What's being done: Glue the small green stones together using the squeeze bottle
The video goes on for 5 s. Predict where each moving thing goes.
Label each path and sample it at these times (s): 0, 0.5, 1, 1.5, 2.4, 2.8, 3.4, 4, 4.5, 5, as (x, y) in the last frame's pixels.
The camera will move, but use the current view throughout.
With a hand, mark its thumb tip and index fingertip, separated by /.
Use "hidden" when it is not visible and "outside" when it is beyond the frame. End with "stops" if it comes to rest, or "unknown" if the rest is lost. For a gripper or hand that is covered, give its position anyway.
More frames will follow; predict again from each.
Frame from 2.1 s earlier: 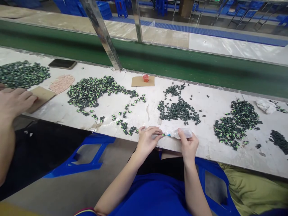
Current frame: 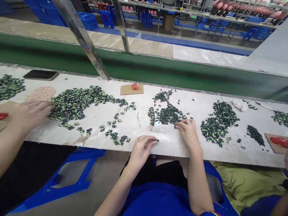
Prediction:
small squeeze glue bottle with blue tip: (158, 127) (158, 127) (158, 127) (158, 127) (158, 127) (158, 127) (160, 124) (177, 134) (171, 137) (171, 137)
small green and black stone: (158, 140) (160, 138) (160, 139) (163, 146) (192, 132) hidden hidden hidden hidden hidden
tiny dark green stone: (176, 127) (163, 137) (161, 139) (163, 146) (193, 132) hidden hidden hidden hidden hidden
small green and black stone: hidden hidden hidden hidden hidden (123, 134) (140, 136) (156, 138) stops
left hand: (153, 141)/(156, 140) (157, 139)/(160, 136) (158, 140)/(162, 139) (161, 147)/(165, 146) (148, 143)/(150, 136) (127, 136)/(132, 136) (138, 136)/(141, 137) (153, 139)/(156, 136) stops
right hand: (176, 124)/(173, 126) (165, 136)/(164, 136) (162, 140)/(161, 141) (164, 147)/(163, 136) (192, 135)/(192, 133) (167, 133)/(172, 123) (158, 129)/(163, 125) (178, 131)/(178, 134) (172, 133)/(173, 137) (171, 133)/(173, 137)

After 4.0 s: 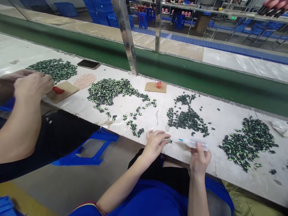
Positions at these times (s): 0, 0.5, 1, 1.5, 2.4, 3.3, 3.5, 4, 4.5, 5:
small squeeze glue bottle with blue tip: (196, 144) (188, 145) (188, 144) (189, 145) (192, 138) (179, 135) stops
small green and black stone: (170, 141) (170, 141) (170, 141) (170, 141) (171, 142) (171, 143) (171, 141) (174, 143) (175, 147) (177, 149)
tiny dark green stone: hidden hidden hidden hidden hidden (193, 134) (194, 136) (176, 143) (176, 147) (178, 149)
left hand: (167, 141)/(170, 139) (168, 142)/(170, 141) (168, 142)/(170, 141) (168, 142)/(170, 141) (168, 143)/(171, 142) (167, 141)/(170, 143) (166, 139)/(170, 141) (168, 141)/(174, 142) (170, 145)/(176, 147) (173, 149)/(176, 149)
right hand: (197, 141)/(195, 143) (189, 141)/(189, 145) (188, 140)/(188, 145) (189, 141)/(189, 146) (186, 141)/(194, 143) (193, 135)/(192, 137) (193, 137)/(193, 139) (177, 146)/(174, 142) (177, 150)/(175, 148) (178, 152)/(180, 142)

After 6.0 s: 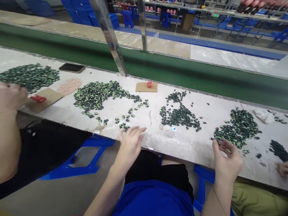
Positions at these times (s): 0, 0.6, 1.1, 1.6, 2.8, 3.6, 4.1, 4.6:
small squeeze glue bottle with blue tip: (172, 130) (176, 133) (192, 139) (181, 137) (181, 137) (184, 133) (175, 130) (175, 130)
left hand: (142, 135)/(149, 131) (139, 129)/(146, 130) (163, 138)/(165, 136) (162, 138)/(164, 133) (163, 138)/(164, 137) (163, 139)/(164, 135) (163, 139)/(165, 139) (162, 139)/(165, 139)
right hand: (212, 140)/(217, 138) (170, 134)/(174, 130) (193, 135)/(191, 138) (181, 132)/(181, 137) (181, 132)/(181, 137) (177, 136)/(186, 135) (187, 130)/(189, 129) (192, 130)/(190, 131)

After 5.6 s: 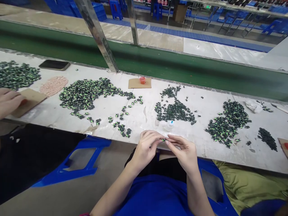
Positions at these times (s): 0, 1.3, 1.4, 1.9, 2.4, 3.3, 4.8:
right hand: (165, 142)/(165, 136) (165, 144)/(164, 137) (165, 145)/(164, 137) (165, 144)/(163, 134) (166, 143)/(162, 143) (167, 145)/(166, 147) unknown

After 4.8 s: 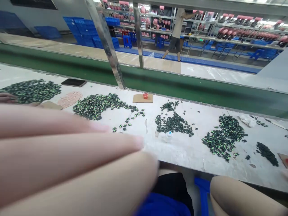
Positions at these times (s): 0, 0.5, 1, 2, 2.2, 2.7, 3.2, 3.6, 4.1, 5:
small squeeze glue bottle with blue tip: (169, 137) (169, 137) (169, 137) (169, 138) (169, 136) (169, 136) (168, 137) (169, 137) (178, 140) (192, 143)
bunch of green and black stones: (128, 121) (128, 121) (128, 121) (135, 132) (134, 131) (140, 126) (141, 127) (141, 127) (152, 137) (144, 139)

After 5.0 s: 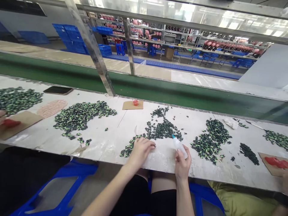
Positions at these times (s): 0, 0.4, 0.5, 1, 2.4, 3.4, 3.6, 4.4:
small squeeze glue bottle with blue tip: (180, 147) (176, 150) (172, 149) (170, 148) (170, 149) (183, 141) (181, 142) (180, 143)
small green and black stone: (154, 146) (156, 150) (155, 149) (155, 149) (155, 149) (156, 149) (155, 149) (155, 152)
left hand: (152, 143)/(154, 144) (153, 149)/(156, 147) (153, 149)/(155, 148) (153, 147)/(155, 148) (152, 148)/(155, 149) (153, 149)/(156, 150) (153, 149)/(156, 149) (152, 151)/(156, 152)
right hand: (179, 148)/(178, 146) (177, 146)/(175, 150) (174, 144)/(173, 150) (169, 143)/(169, 149) (170, 143)/(170, 150) (178, 145)/(185, 146) (175, 144)/(186, 143) (164, 138)/(159, 138)

